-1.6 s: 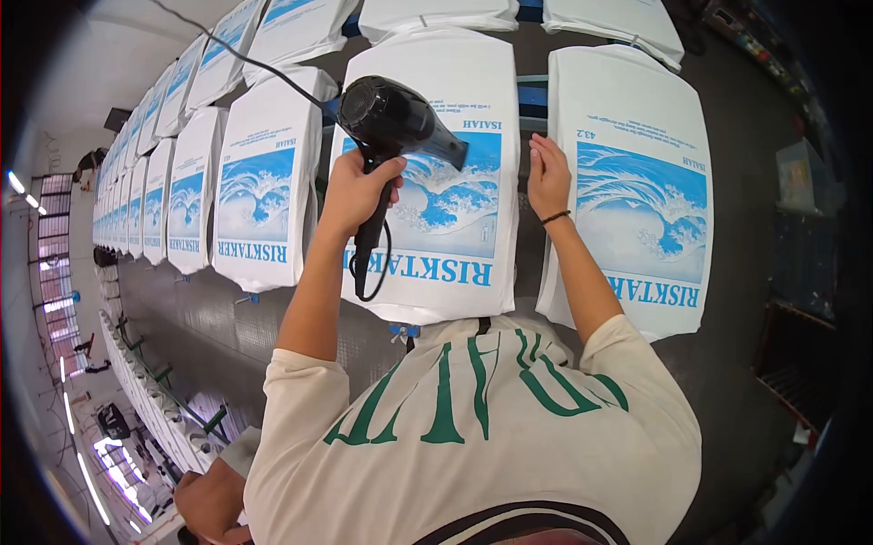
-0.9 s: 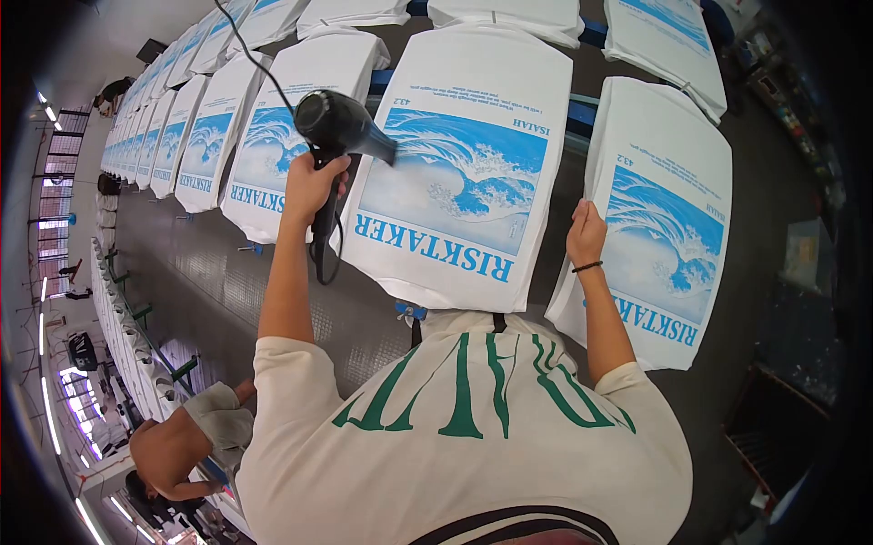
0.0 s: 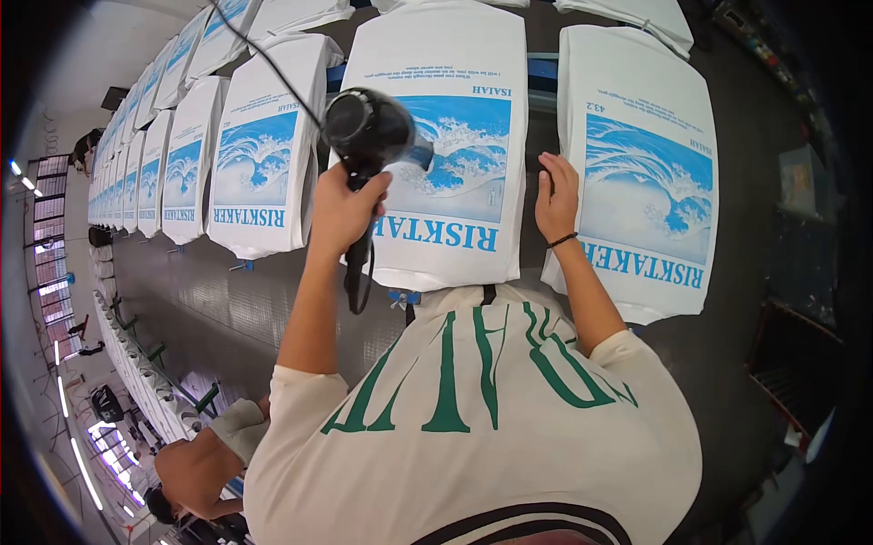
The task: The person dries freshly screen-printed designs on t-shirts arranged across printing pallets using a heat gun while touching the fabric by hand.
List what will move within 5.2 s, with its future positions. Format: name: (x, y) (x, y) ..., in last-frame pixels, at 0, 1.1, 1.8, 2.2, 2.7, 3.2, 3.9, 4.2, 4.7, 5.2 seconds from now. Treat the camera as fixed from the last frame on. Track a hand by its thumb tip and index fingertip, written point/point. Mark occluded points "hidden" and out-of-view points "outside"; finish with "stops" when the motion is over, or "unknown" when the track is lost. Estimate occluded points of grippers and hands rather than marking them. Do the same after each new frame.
black corded hair dryer: (370, 139) (298, 213) (255, 245) (265, 245) (416, 247) (296, 253) (443, 248) (605, 278) (731, 293) (616, 287)
left hand: (391, 175)/(384, 180) (317, 243)/(315, 246) (272, 268)/(270, 272) (286, 271)/(284, 273) (428, 293)/(419, 289) (318, 278)/(315, 284) (460, 290)/(450, 293) (612, 319)/(601, 317) (724, 329)/(713, 327) (624, 320)/(610, 327)
right hand: (543, 173)/(540, 159) (524, 225)/(529, 206) (499, 265)/(513, 245) (502, 261)/(517, 241) (516, 256)/(526, 232) (488, 269)/(494, 239) (550, 279)/(553, 251) (681, 276)/(682, 262) (715, 283)/(718, 268) (703, 272)/(703, 259)

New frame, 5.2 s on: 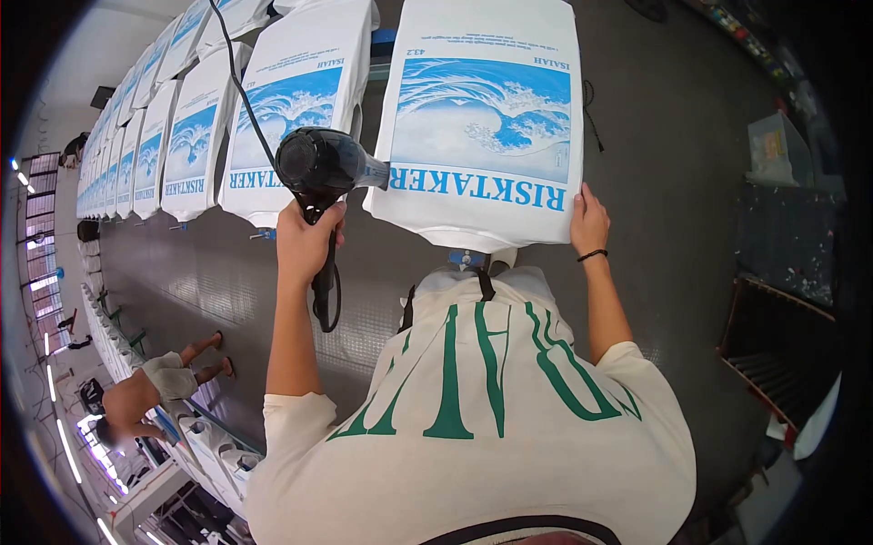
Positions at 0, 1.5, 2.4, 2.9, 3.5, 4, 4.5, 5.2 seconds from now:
black corded hair dryer: (322, 170) (571, 12) outside outside outside outside (366, 12) (330, 143)
left hand: (344, 204)/(338, 214) (577, 41)/(564, 47) (542, 9)/(530, 14) (419, 4)/(411, 11) (536, 12)/(525, 18) (500, 24)/(487, 28) (384, 35)/(377, 45) (353, 172)/(345, 179)
right hand: (578, 197)/(582, 185) (622, 201)/(620, 189) (593, 102)/(591, 87) (572, 88)/(574, 75) (571, 87)/(577, 76) (573, 83)/(576, 66) (559, 85)/(565, 67) (572, 146)/(583, 130)

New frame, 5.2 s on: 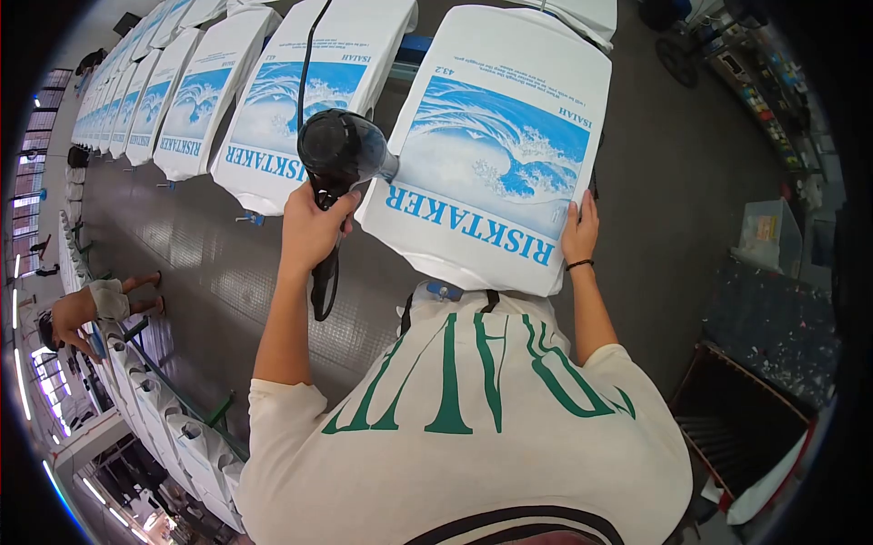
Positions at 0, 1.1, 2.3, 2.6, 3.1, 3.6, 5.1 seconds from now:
black corded hair dryer: (341, 157) (523, 161) (598, 92) (562, 88) (573, 73) (477, 74) (360, 144)
left hand: (358, 194)/(348, 197) (533, 207)/(518, 205) (598, 129)/(582, 129) (569, 131)/(554, 135) (575, 113)/(560, 116) (486, 113)/(474, 119) (376, 181)/(367, 188)
right hand: (572, 204)/(587, 190) (601, 246)/(606, 229) (589, 227)/(594, 210) (588, 217)/(594, 199) (581, 175)/(593, 156) (557, 159)/(574, 136) (560, 171)/(574, 146)

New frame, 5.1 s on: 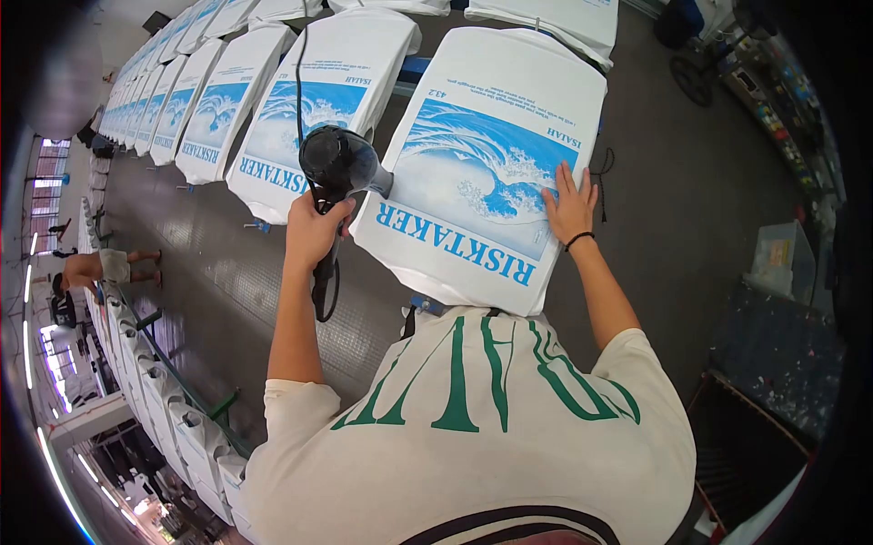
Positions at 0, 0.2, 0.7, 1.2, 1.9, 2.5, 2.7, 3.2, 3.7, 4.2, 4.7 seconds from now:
black corded hair dryer: (338, 166) (336, 186) (407, 160) (469, 172) (512, 223) (555, 105) (483, 72) (455, 39) (498, 156) (333, 244) (413, 261)
left hand: (351, 200)/(344, 206) (358, 220)/(352, 225) (423, 198)/(411, 200) (475, 218)/(466, 218) (512, 268)/(499, 265) (553, 149)/(539, 149) (486, 111)/(474, 116) (465, 72)/(455, 79) (509, 205)/(494, 207) (357, 276)/(349, 279) (423, 305)/(414, 305)
right hand: (546, 192)/(561, 167) (556, 205)/(562, 190) (579, 251)/(581, 250) (579, 253)/(582, 254) (582, 246)/(581, 246) (568, 236)/(573, 223) (551, 196)/(565, 172) (534, 185)/(552, 161) (581, 207)/(583, 192) (591, 275)/(589, 271) (620, 306)/(616, 313)

